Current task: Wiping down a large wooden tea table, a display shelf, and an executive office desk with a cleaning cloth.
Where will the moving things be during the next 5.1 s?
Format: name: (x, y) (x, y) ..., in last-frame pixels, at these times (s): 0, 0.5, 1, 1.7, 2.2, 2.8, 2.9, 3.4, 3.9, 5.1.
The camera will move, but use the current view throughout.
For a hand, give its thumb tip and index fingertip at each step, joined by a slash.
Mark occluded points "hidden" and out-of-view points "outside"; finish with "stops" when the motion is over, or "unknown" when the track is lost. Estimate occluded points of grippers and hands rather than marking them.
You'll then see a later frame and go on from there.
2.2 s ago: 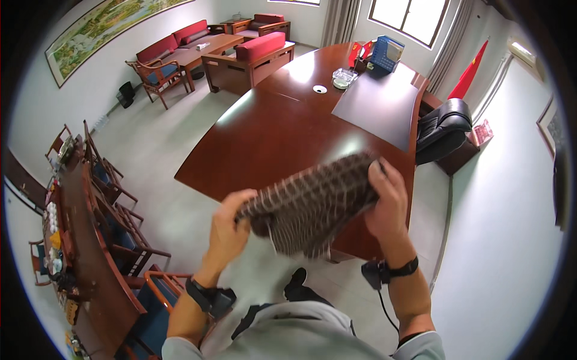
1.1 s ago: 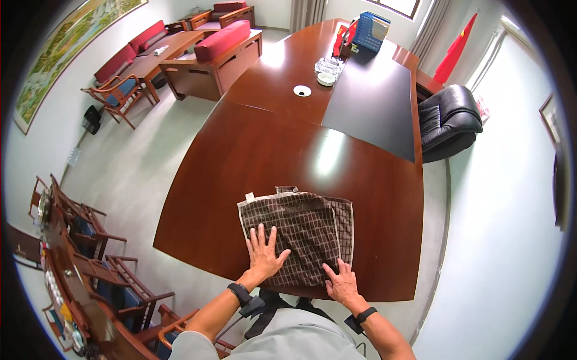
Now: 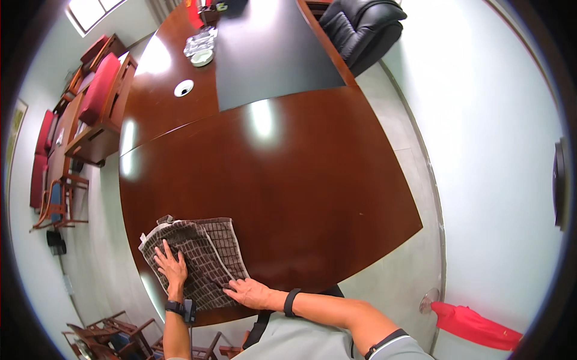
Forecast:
brown checkered cloth: (197, 259) (203, 248) (182, 255) (216, 253) (193, 247) (160, 256) (162, 233) (287, 111) (136, 232) (210, 130)
left hand: (181, 254)/(165, 240) (194, 222)/(182, 196) (180, 245)/(179, 218) (190, 257)/(194, 238) (173, 253)/(164, 233) (158, 289)/(143, 273) (158, 285)/(139, 266) (179, 304)/(142, 282) (175, 311)/(142, 293) (179, 306)/(142, 285)
right hand: (239, 297)/(226, 289) (234, 311)/(220, 294) (217, 319)/(209, 308) (254, 307)/(250, 297) (238, 289)/(227, 274) (170, 278)/(160, 269) (178, 246)/(172, 240) (262, 132)/(267, 114) (158, 254)/(151, 251) (201, 164)/(199, 151)

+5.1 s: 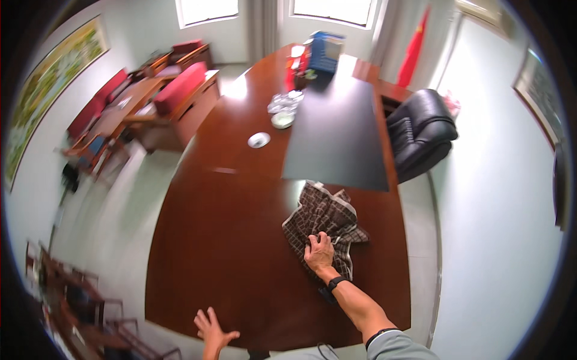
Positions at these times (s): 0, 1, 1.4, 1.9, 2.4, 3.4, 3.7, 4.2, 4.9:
brown checkered cloth: (325, 227) (207, 256) (301, 211) (207, 186) (181, 288) (182, 309) (182, 302) (172, 293) (158, 295)
left hand: (239, 337)/(207, 311) outside/(185, 354) (183, 347)/(171, 336) (173, 338)/(172, 335) (161, 324)/(154, 310) (167, 323)/(168, 290) (167, 317)/(174, 287) (159, 301)/(168, 299) (149, 292)/(154, 285)
right hand: (308, 247)/(311, 238) (218, 264)/(216, 260) (291, 219)/(297, 215) (203, 201)/(200, 193) (178, 312)/(174, 307) outside outside outside outside

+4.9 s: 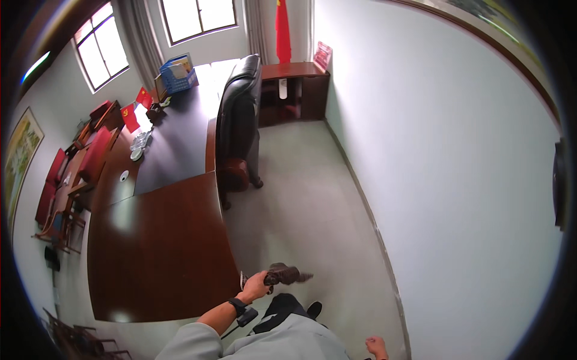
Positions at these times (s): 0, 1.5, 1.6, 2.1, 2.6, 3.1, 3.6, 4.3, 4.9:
brown checkered cloth: (282, 275) (264, 164) (262, 163) (261, 159) (262, 166) (282, 166) (314, 163) (330, 163) (283, 183)
black leather office chair: (240, 121) (240, 121) (240, 121) (262, 125) (271, 128) (279, 127) (300, 132) (319, 137) (324, 133)
left hand: (271, 285)/(269, 275) (244, 148)/(248, 153) (240, 148)/(246, 155) (240, 141)/(247, 146) (246, 148)/(251, 153) (265, 146)/(270, 150) (300, 144)/(299, 152) (320, 146)/(322, 156) (276, 167)/(263, 181)
right hand: (366, 341)/(366, 340) (303, 116)/(301, 121) (298, 105)/(297, 111) (280, 81)/(284, 95) (287, 89)/(295, 94) (306, 88)/(315, 93) (337, 90)/(346, 93) (371, 99)/(372, 101) (386, 97)/(385, 100)

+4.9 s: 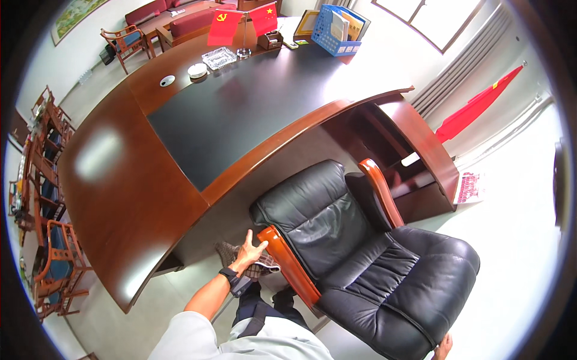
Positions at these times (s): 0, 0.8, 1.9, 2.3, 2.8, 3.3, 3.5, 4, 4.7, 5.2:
brown checkered cloth: (252, 263) (277, 278) (204, 177) (184, 162) (206, 160) (327, 94) (341, 90) (224, 131) (193, 124) (241, 118)
black leather office chair: (370, 261) (369, 259) (313, 271) stops
left hand: (267, 244)/(248, 233) (282, 260)/(268, 244) (172, 156)/(184, 155) (162, 177)/(154, 173) (179, 194)/(165, 184) unknown
right hand: (441, 335)/(440, 331) (455, 314)/(458, 312) (223, 188)/(224, 178) (209, 163)/(208, 140) (219, 175)/(209, 162) (330, 104)/(332, 96) (334, 100)/(337, 94) (249, 147)/(237, 147) (202, 123)/(193, 118) (263, 117)/(251, 112)

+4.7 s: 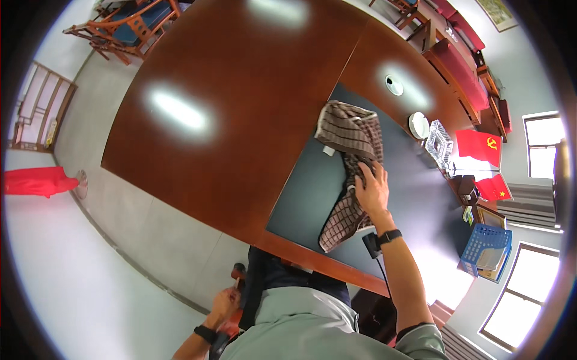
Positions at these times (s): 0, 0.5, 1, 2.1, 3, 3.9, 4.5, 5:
brown checkered cloth: (353, 166) (376, 223) (367, 243) (398, 249) (393, 245) (405, 256) (384, 270) (404, 276)
left hand: (239, 297)/(237, 295) (273, 348)/(271, 345) (275, 352)/(274, 348) (261, 292)/(261, 290) (259, 307)/(254, 309) (250, 317)/(249, 315) (357, 295)/(356, 269) (375, 288)/(375, 283)
right hand: (359, 180)/(362, 164) (382, 248)/(386, 234) (349, 273)/(349, 263) (401, 277)/(407, 268) (399, 283)/(407, 277) (404, 271)/(411, 264) (394, 268)/(408, 258) (412, 279)/(421, 270)

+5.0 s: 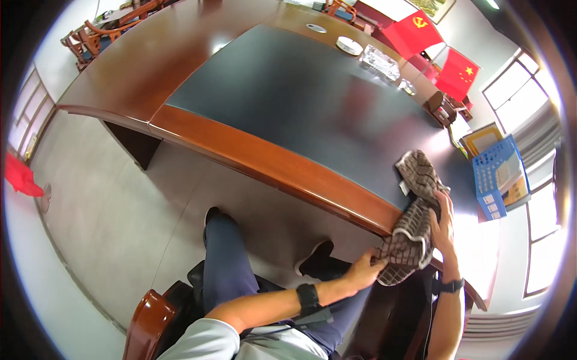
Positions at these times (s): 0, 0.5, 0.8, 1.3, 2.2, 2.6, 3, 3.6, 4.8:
brown checkered cloth: (417, 216) (413, 213) (391, 199) (284, 145) (204, 122) (195, 125) (242, 183) (359, 264) (346, 166)
left hand: (383, 258)/(381, 256) (374, 246)/(381, 238) (349, 226)/(356, 216) (246, 177)/(249, 166) unknown
right hand: (430, 212)/(434, 191) (419, 214)/(426, 185) (395, 195)/(401, 165) (274, 140)/(280, 104) (198, 142)/(194, 102) (169, 140)/(176, 99) (264, 207)/(286, 173) (381, 256)/(405, 255) (349, 162)/(354, 139)

